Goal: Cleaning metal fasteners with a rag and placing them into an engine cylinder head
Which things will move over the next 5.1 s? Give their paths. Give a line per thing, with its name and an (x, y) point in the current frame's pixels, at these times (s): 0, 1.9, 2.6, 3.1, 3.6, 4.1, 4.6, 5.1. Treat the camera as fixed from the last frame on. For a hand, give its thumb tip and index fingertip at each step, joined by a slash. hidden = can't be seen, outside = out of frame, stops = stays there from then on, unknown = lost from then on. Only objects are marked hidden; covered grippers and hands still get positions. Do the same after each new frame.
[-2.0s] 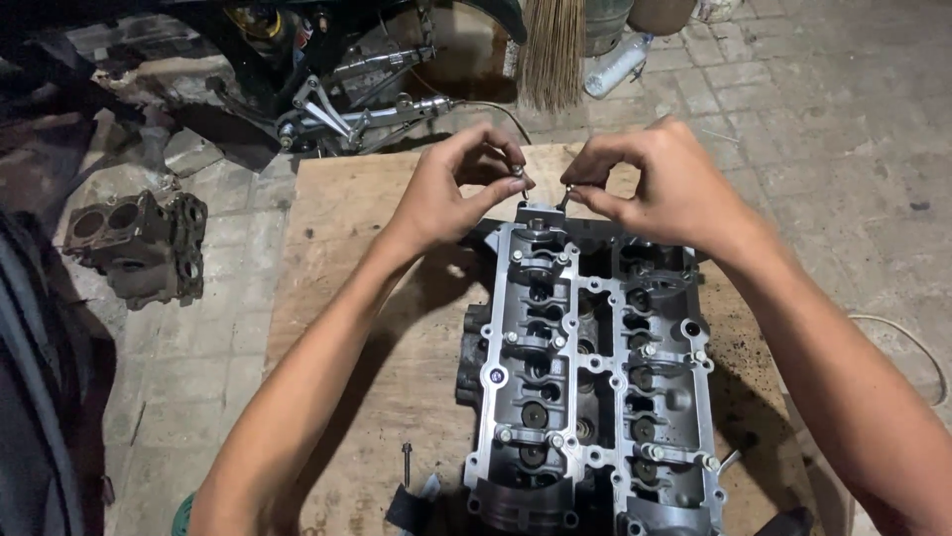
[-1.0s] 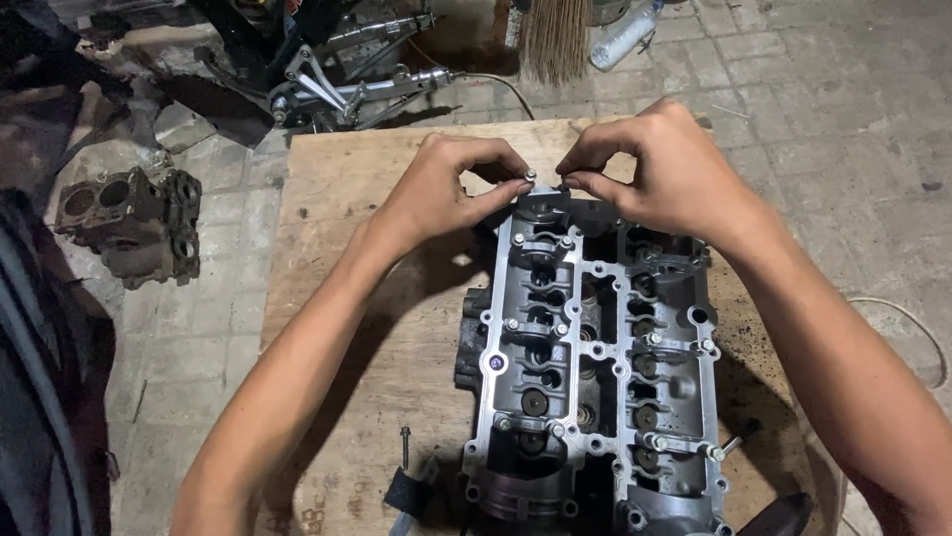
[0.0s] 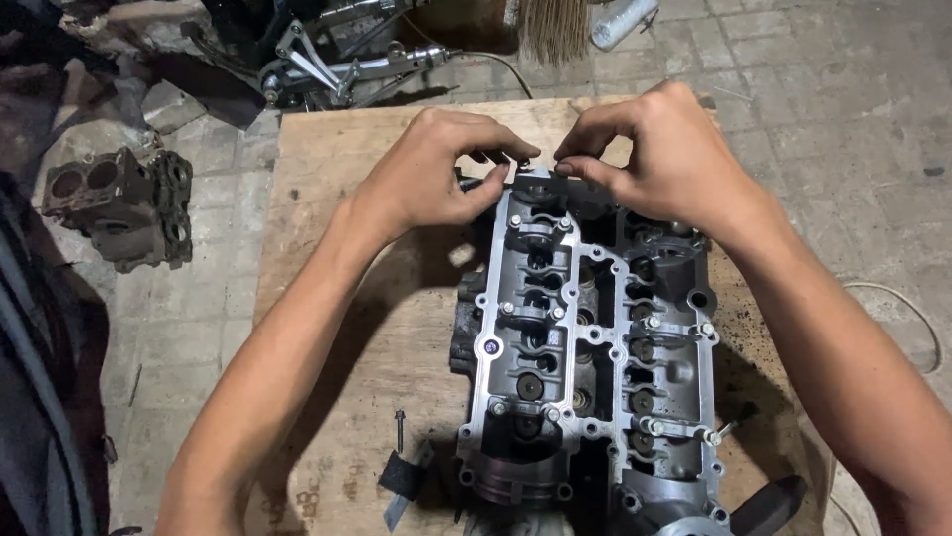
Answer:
silver hex bolt: (399, 430) (399, 430) (424, 467) (428, 501) (451, 514) outside outside outside
dark bolt: hidden (464, 485) (464, 485) (477, 482) outside outside outside outside
left hand: (492, 172)/(525, 155) (411, 453)/(400, 443) (429, 491)/(418, 487) outside outside outside outside outside
right hand: (579, 166)/(569, 154) outside (456, 508)/(489, 499) (463, 485)/(492, 487) outside outside outside outside

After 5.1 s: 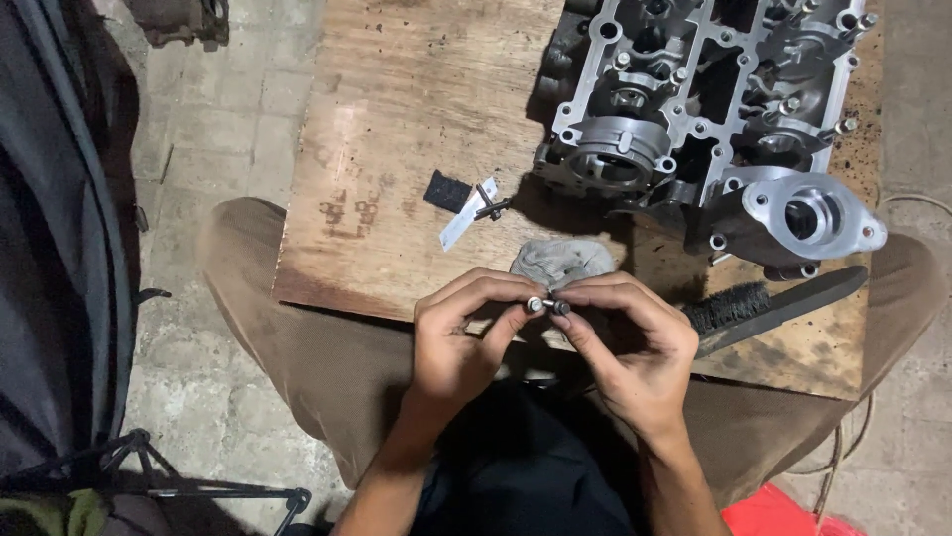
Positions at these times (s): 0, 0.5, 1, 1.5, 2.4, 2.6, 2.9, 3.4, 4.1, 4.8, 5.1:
grey rag: (562, 262) (562, 262) (562, 262) (562, 262) (562, 262) (562, 262) (562, 262) (563, 286) (561, 291) (593, 279) (543, 288)
silver hex bolt: (534, 304) (538, 299) (471, 251) (465, 268) (519, 265) (508, 231) (544, 267) (521, 262) (532, 281) (541, 297) (533, 292)
silver hex bolt: hidden hidden hidden (527, 233) (597, 249) (589, 230) (569, 255) (538, 259) (545, 283) (552, 303) (544, 298)
dark bolt: (556, 307) (564, 305) (492, 241) (488, 258) (545, 253) (527, 221) (531, 233) stops
left hand: (545, 304)/(544, 298) (538, 313)/(543, 299) (487, 260)/(478, 250) (487, 269)/(477, 258) (514, 250)/(530, 253) (502, 231)/(512, 225) (557, 261)/(555, 253) (526, 251)/(540, 244) (519, 299)/(538, 276) (533, 300)/(536, 303) (512, 311)/(522, 299)
right hand: (550, 312)/(561, 299) (559, 325)/(574, 291) (541, 220)/(558, 223) (540, 243)/(543, 232) (591, 238)/(587, 243) (593, 233)/(593, 231) (571, 246)/(573, 243) (541, 291)/(559, 241) (551, 310)/(565, 269) (592, 296)/(608, 247) (569, 304)/(561, 265)

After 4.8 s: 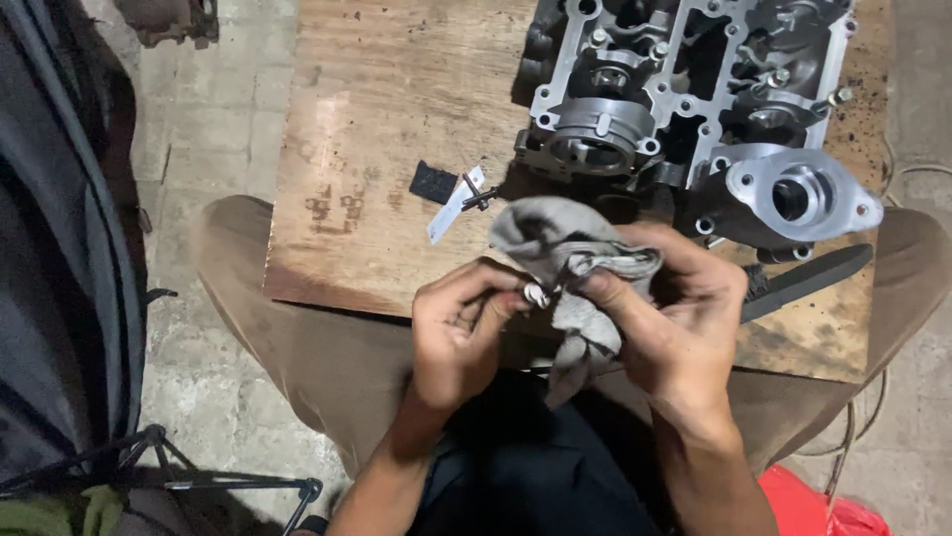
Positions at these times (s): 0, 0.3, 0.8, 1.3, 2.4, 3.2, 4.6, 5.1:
grey rag: (577, 275) (525, 286) (517, 272) (521, 247) (545, 257) (545, 257) (592, 247) (603, 266)
silver hex bolt: (531, 293) (523, 288) (509, 280) (495, 272) (543, 96) (548, 112) stops
silver hex bolt: (541, 299) (534, 294) (521, 285) (508, 277) (683, 113) (674, 122) (661, 135) (661, 135)
dark bolt: (512, 235) (512, 235) (512, 235) (512, 235) (512, 235) (512, 235) (512, 235) (508, 285)
left hand: (522, 297)/(525, 300) (500, 308)/(510, 296) (496, 299)/(511, 272) (496, 282)/(495, 261) (539, 123)/(540, 94) (553, 140)/(553, 93) (460, 220)/(465, 198) (508, 283)/(503, 283)
right hand: (581, 292)/(595, 240) (557, 301)/(546, 261) (537, 303)/(533, 259) (525, 300)/(546, 224) (692, 153)/(701, 113) (696, 145)/(692, 108) (595, 250)/(605, 225) (603, 271)/(621, 257)

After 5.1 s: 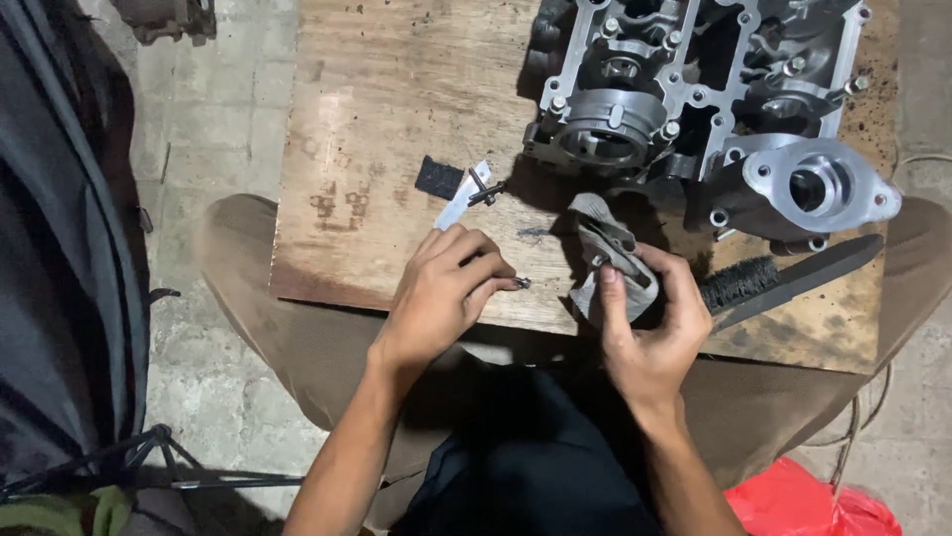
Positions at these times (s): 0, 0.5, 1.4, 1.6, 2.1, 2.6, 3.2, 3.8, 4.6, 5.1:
grey rag: (610, 261) (638, 271) (624, 261) (614, 256) (562, 265) (610, 293) (592, 296) (573, 236) (582, 243) (582, 243)
black wire brush: (781, 280) (781, 280) (781, 280) (781, 280) (781, 280) (781, 280) (781, 280) (781, 280) (798, 284) (823, 289)
dark bolt: (518, 283) hidden hidden (513, 219) (531, 255) (550, 296) (548, 303) (518, 246) (575, 251) (545, 192)
dark bolt: (486, 192) (486, 192) (495, 190) (503, 215) hidden hidden (529, 277) (492, 238) (574, 249) (544, 203)
left hand: (514, 279)/(509, 278) (496, 198)/(484, 183) (480, 195)/(486, 188) (501, 219)/(511, 210) (532, 263)/(543, 259) (550, 287)/(552, 287) (539, 284)/(543, 280) (505, 246)/(504, 238) (567, 262)/(569, 244) (541, 213)/(532, 198)
right hand: (610, 265)/(628, 251) (641, 279)/(664, 268) (638, 275)/(641, 258) (653, 282)/(643, 246) (565, 278)/(579, 264) (638, 321)/(621, 293) (594, 303)/(600, 284) (559, 287)/(582, 230) (774, 323)/(777, 267) (750, 320)/(801, 272)

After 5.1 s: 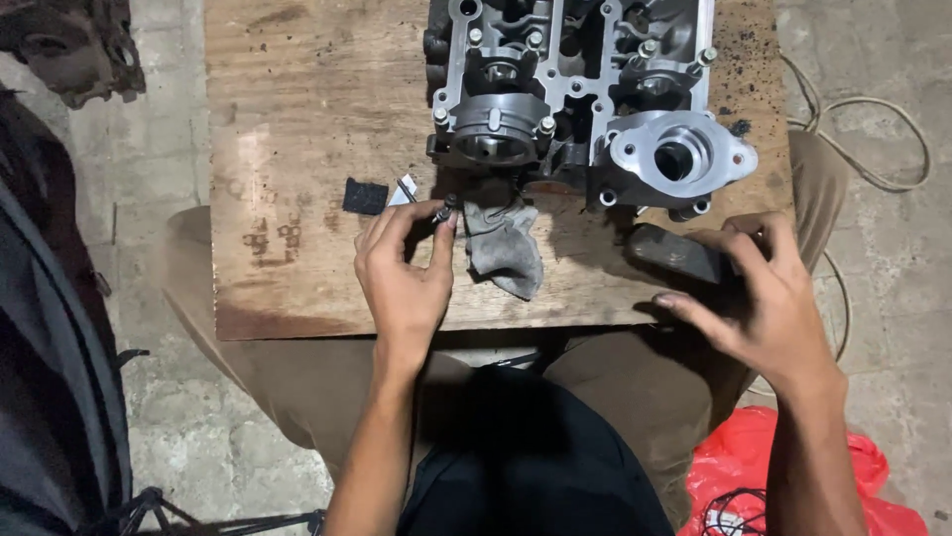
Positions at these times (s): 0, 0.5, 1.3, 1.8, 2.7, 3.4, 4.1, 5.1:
grey rag: (503, 243) (503, 243) (509, 249) (665, 270) (529, 246) (596, 272) (491, 252) (659, 292)
black wire brush: (687, 256) (672, 259) (512, 333) (686, 388) (561, 342) (616, 357) (624, 340) (725, 311)
dark bolt: (449, 204) (379, 189) (401, 268) (402, 260) (456, 274) stops
dark bolt: (442, 216) (373, 193) (390, 277) (389, 269) (441, 234) hidden hidden (402, 311)
left hand: (451, 225)/(439, 211) (391, 201)/(382, 191) (404, 274)/(398, 261) (405, 267)/(399, 255) (486, 243)/(426, 225) (451, 225)/(432, 195) (345, 233)/(350, 215) (422, 297)/(408, 290)
right hand: (669, 293)/(704, 240) (668, 279)/(691, 234) (542, 287)/(526, 233) (693, 311)/(709, 242) (557, 290)/(567, 242) (640, 261)/(651, 303) (659, 252)/(662, 247) (789, 240)/(811, 212)

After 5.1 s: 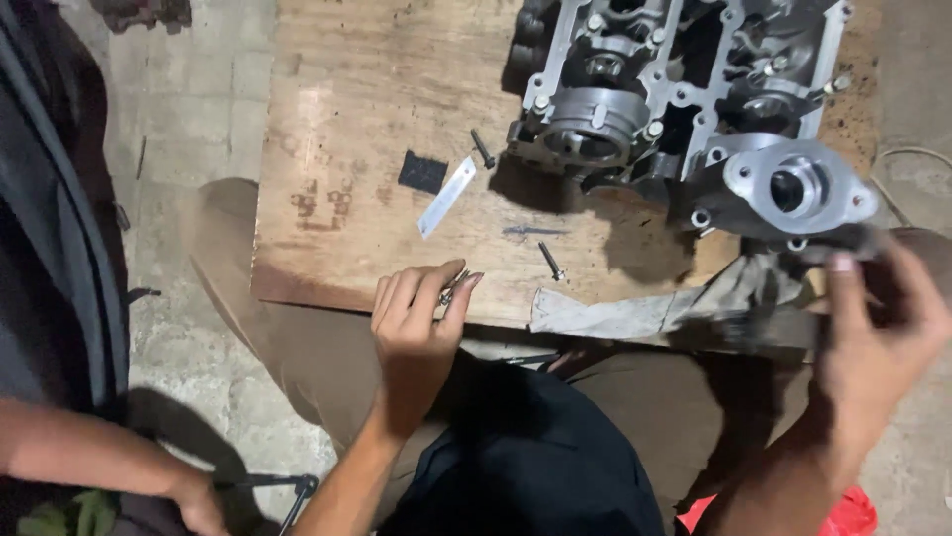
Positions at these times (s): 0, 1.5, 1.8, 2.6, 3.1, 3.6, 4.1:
grey rag: (699, 302) (732, 268) (762, 269) (733, 248) (731, 244) stops
black wire brush: (773, 331) (736, 315) (772, 335) (742, 306) (731, 302) (741, 305) (734, 297)
dark bolt: (552, 262) (511, 258) (511, 254) hidden hidden (467, 142) (432, 110)
dark bolt: (451, 289) hidden hidden hidden hidden (455, 193) (455, 193)
left hand: (473, 278)/(461, 268) (531, 270)/(498, 250) (533, 262)/(496, 242) (432, 95)/(421, 114) (467, 113)/(442, 135) (459, 155)/(448, 144) (431, 134)/(421, 103)
right hand: (849, 267)/(878, 242) (783, 261)/(798, 222) (821, 268)/(822, 252) (765, 244)/(779, 216) (766, 251)/(778, 220) (775, 248)/(785, 225) (773, 246)/(781, 228)

